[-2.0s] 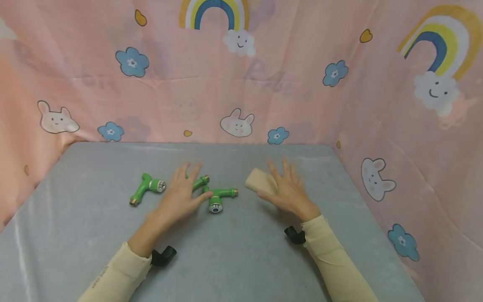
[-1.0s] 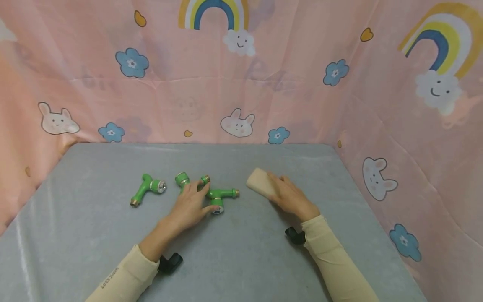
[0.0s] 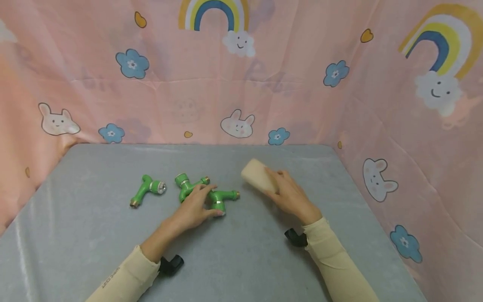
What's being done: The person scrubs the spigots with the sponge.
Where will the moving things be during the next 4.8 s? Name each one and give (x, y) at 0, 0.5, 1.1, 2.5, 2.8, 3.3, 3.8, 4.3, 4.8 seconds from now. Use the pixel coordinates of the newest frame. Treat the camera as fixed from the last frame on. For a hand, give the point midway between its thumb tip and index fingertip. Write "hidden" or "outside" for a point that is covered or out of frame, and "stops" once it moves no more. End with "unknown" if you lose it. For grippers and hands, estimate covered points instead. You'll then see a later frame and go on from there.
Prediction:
green spigot: (219, 199) (219, 198) (213, 193) (219, 191) (217, 186) (219, 182) (216, 180) (214, 174) (214, 173)
beige sponge: (260, 176) (253, 175) (234, 186) (237, 179) (244, 178) (250, 173) (248, 174) (260, 167) (253, 172)
left hand: (227, 197) (227, 201) (226, 188) (227, 192) (225, 190) (224, 188) (220, 184) (218, 180) (217, 178)
right hand: (272, 179) (264, 178) (245, 190) (250, 181) (255, 179) (261, 175) (260, 179) (271, 170) (265, 175)

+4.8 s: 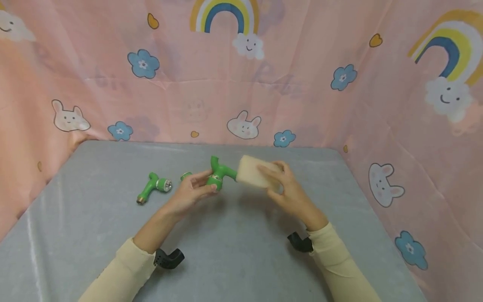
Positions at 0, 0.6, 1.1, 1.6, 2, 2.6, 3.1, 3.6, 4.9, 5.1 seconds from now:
green spigot: (220, 173) (223, 178) (226, 183) (229, 183) (228, 188) (222, 182) (220, 179) (218, 181) (218, 178) (221, 178)
beige sponge: (258, 173) (248, 173) (247, 171) (253, 170) (243, 175) (252, 170) (250, 174) (246, 180) (243, 182) (250, 182)
left hand: (223, 178) (228, 182) (230, 184) (230, 185) (230, 186) (226, 181) (224, 178) stops
right hand: (270, 176) (258, 179) (257, 178) (263, 176) (255, 182) (263, 175) (261, 180) (258, 183) (256, 185) (262, 183)

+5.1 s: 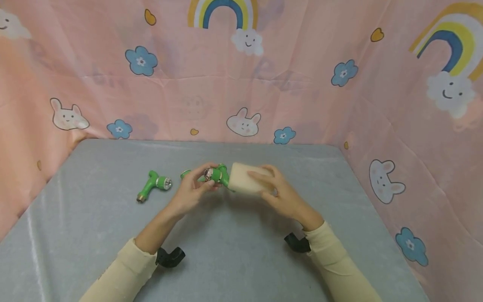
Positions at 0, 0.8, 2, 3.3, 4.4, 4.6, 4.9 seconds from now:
green spigot: (221, 176) (215, 176) (227, 187) (228, 190) (224, 182) (224, 179) (220, 178)
beige sponge: (250, 180) (240, 178) (259, 165) (250, 173) (258, 166) (262, 162) (246, 166)
right hand: (262, 181) (252, 184) (267, 170) (259, 178) (267, 169) (275, 161) (257, 172)

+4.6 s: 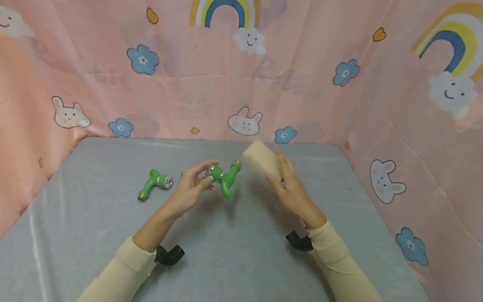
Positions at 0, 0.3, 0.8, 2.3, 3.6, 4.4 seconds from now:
green spigot: (225, 178) (221, 177) (213, 171) (207, 171) (217, 184) (223, 187)
beige sponge: (263, 161) (247, 165) (247, 168) (245, 176) (241, 177) (248, 173)
left hand: (224, 170) (223, 166) (217, 164) (217, 169) (227, 184) (226, 187)
right hand: (276, 160) (258, 171) (258, 172) (254, 182) (253, 183) (259, 179)

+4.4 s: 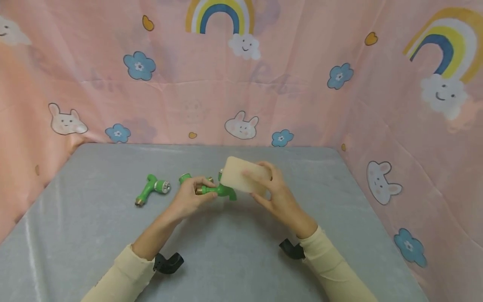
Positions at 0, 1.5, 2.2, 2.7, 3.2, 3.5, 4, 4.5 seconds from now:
green spigot: (220, 190) (216, 191) (216, 186) (214, 183) (216, 186) (214, 186) (212, 183) (211, 178)
beige sponge: (244, 176) (250, 183) (256, 176) (246, 179) (239, 176) (243, 178) (240, 178) (249, 176)
left hand: (224, 190) (223, 191) (220, 185) (219, 182) (220, 183) (218, 182) (219, 181) (212, 176)
right hand: (256, 182) (259, 187) (265, 178) (256, 184) (253, 180) (254, 182) (253, 181) (259, 180)

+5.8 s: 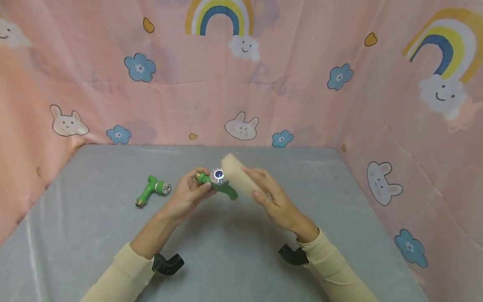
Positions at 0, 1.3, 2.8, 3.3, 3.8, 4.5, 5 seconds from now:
green spigot: (217, 183) (212, 174) (212, 173) (209, 175) (219, 188) (213, 193) (214, 193)
beige sponge: (241, 177) (239, 176) (239, 180) (240, 177) (247, 176) (241, 187) (238, 184)
left hand: (220, 180) (214, 173) (210, 173) (208, 174) (220, 183) (222, 177) (221, 175)
right hand: (254, 179) (249, 182) (250, 183) (252, 183) (259, 182) (251, 190) (247, 189)

